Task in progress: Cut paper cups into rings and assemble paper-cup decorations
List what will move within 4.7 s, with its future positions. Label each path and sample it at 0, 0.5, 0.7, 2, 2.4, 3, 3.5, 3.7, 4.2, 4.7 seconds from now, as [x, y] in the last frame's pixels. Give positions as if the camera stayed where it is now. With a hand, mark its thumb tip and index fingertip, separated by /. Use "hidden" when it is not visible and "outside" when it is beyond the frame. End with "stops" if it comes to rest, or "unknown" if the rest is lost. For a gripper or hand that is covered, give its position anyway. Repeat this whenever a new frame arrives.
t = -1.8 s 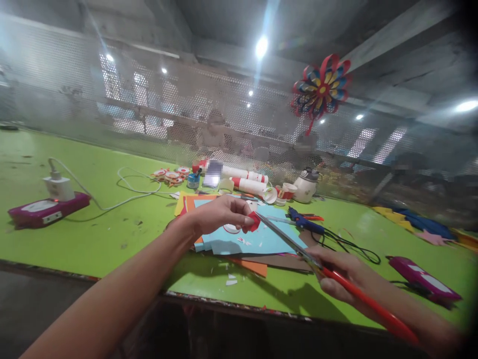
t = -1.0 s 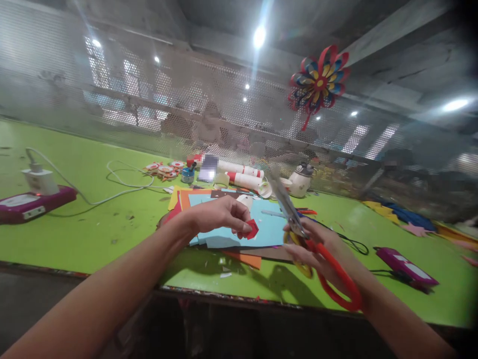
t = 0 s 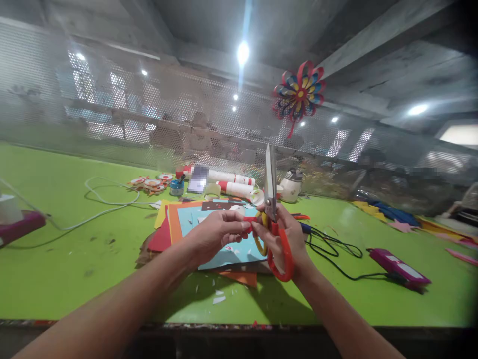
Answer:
red-handled scissors: [273, 219] [274, 215] [271, 215] [274, 246] [274, 246] [273, 247] [273, 248] [274, 244] [262, 217] [269, 215]
small red paper cutout: [250, 223] [248, 217] [247, 216] [235, 208] [235, 207] [235, 208] [234, 210] [234, 210] [242, 234] [246, 227]
left hand: [253, 226]/[249, 229] [251, 220]/[246, 225] [250, 219]/[244, 224] [238, 208]/[230, 212] [239, 208]/[231, 212] [239, 208]/[232, 212] [239, 209]/[231, 213] [239, 209]/[230, 213] [245, 233]/[243, 235] [249, 223]/[250, 225]
right hand: [250, 227]/[260, 212] [250, 221]/[260, 207] [249, 219]/[258, 207] [263, 251]/[259, 250] [263, 250]/[258, 249] [262, 251]/[253, 243] [260, 251]/[253, 243] [262, 243]/[256, 240] [249, 231]/[242, 215] [253, 223]/[251, 207]

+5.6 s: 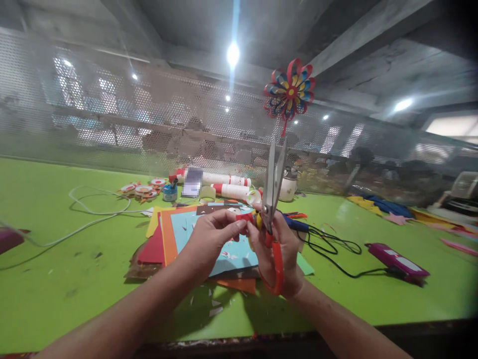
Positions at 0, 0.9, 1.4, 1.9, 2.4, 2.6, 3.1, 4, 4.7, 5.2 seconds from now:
red-handled scissors: [271, 223] [269, 248] [272, 251] [274, 254] [274, 256] [274, 255] [274, 256] [274, 256] [276, 243] [257, 219]
small red paper cutout: [244, 220] [226, 203] [229, 207] [230, 208] [231, 209] [230, 209] [231, 209] [230, 210] [229, 214] [240, 243]
left hand: [248, 224]/[243, 232] [229, 204]/[224, 210] [233, 208]/[224, 213] [235, 210]/[227, 214] [235, 210]/[226, 215] [235, 210]/[227, 215] [235, 211]/[228, 216] [235, 211]/[228, 217] [235, 213]/[226, 218] [242, 243]/[243, 242]
right hand: [248, 225]/[254, 209] [262, 254]/[250, 245] [265, 256]/[257, 258] [270, 262]/[251, 245] [263, 262]/[251, 241] [264, 262]/[251, 238] [263, 261]/[250, 239] [262, 259]/[249, 241] [266, 244]/[258, 237] [242, 236]/[236, 221]

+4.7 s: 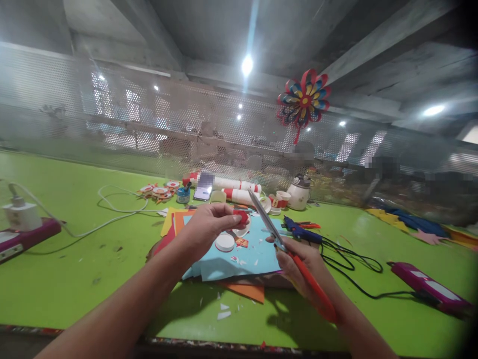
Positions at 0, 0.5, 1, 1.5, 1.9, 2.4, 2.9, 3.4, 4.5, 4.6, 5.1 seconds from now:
red-handled scissors: [286, 250] [267, 226] [281, 221] [282, 222] [281, 224] [280, 243] [292, 266] [318, 283] stops
small red paper cutout: [240, 218] [250, 247] [258, 228] [257, 225] [257, 228] [246, 219] [247, 229] [250, 245] stops
left hand: [246, 218]/[238, 222] [253, 248]/[253, 247] [260, 236]/[259, 236] [259, 228]/[256, 234] [260, 229]/[256, 236] [250, 219]/[244, 225] [251, 232]/[244, 235] [255, 248]/[247, 250] stops
right hand: [276, 250]/[268, 243] [252, 240]/[247, 225] [259, 231]/[262, 212] [258, 229]/[263, 212] [257, 230]/[261, 211] [273, 250]/[265, 246] [287, 274]/[278, 276] [313, 302]/[298, 289] unknown

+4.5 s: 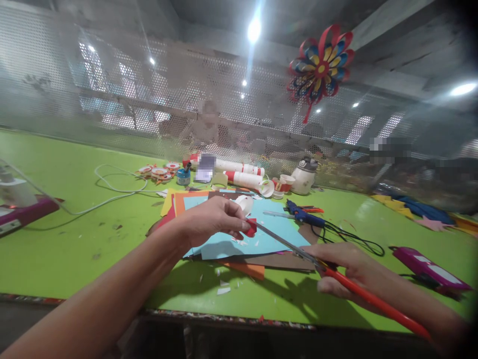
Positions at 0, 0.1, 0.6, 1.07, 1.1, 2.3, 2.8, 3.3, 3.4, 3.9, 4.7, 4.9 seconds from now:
red-handled scissors: [323, 267] [323, 267] [322, 268] [323, 263] [323, 262] [284, 236] [282, 236] [288, 246] stops
small red paper cutout: [250, 227] [250, 227] [250, 229] [250, 230] [251, 229] [248, 212] [248, 208] [248, 207] [249, 209] [259, 208] [257, 214] [258, 215]
left hand: [256, 231]/[245, 230] [256, 230]/[245, 230] [257, 232]/[246, 231] [257, 231]/[246, 231] [257, 231]/[246, 231] [252, 211]/[242, 214] [252, 206]/[243, 211] [250, 209]/[248, 212] [251, 211]/[250, 214] [240, 209]/[237, 209] [228, 210]/[232, 206] [228, 212]/[231, 208]

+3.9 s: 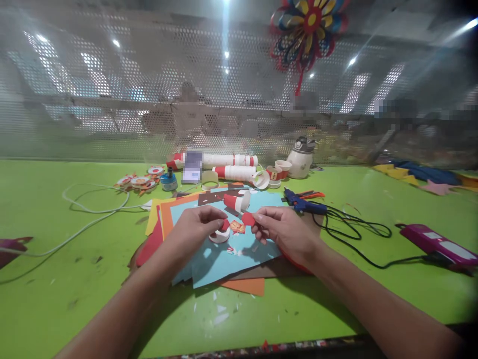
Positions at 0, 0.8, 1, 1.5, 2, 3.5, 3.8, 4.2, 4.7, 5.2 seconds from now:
red-handled scissors: [290, 257] [290, 257] [290, 257] [290, 257] [290, 257] [289, 236] [282, 234] [262, 230] [247, 236] [252, 241]
small red paper cutout: [249, 219] [248, 224] [250, 225] [252, 222] [250, 224] [218, 207] [206, 195] [203, 187] [211, 194] [217, 200]
small red paper cutout: [224, 225] [220, 216] [218, 219] [238, 288] stops
left hand: [228, 222]/[226, 220] [218, 220]/[221, 214] [218, 222]/[220, 217] [238, 295]/[250, 303] [244, 241]/[243, 240] [218, 203]/[221, 207] [205, 196]/[209, 196] [207, 189]/[207, 190] [211, 194]/[214, 201] [219, 201]/[224, 204]
right hand: [251, 216]/[255, 227] [252, 222]/[257, 232] [253, 221]/[258, 231] [255, 219]/[259, 227] [255, 222]/[258, 230] [292, 239]/[283, 228] unknown

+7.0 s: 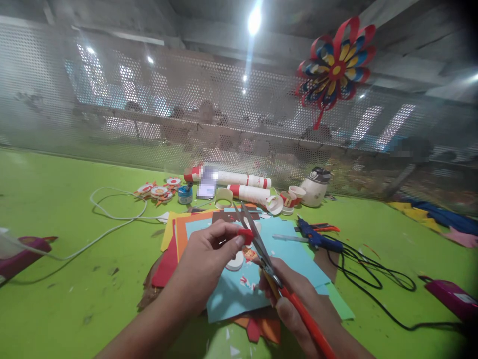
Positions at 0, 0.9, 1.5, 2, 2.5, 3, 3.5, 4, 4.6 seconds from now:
red-handled scissors: [277, 281] [281, 275] [289, 270] [296, 285] [295, 286] [294, 285] [293, 286] [292, 286] [294, 271]
right hand: [274, 301]/[258, 283] [281, 284]/[259, 275] [279, 278]/[265, 266] [299, 305]/[275, 291] [295, 307]/[270, 286] [293, 308]/[267, 281] [290, 308]/[265, 284] [288, 306]/[262, 272] [288, 274]/[276, 274]

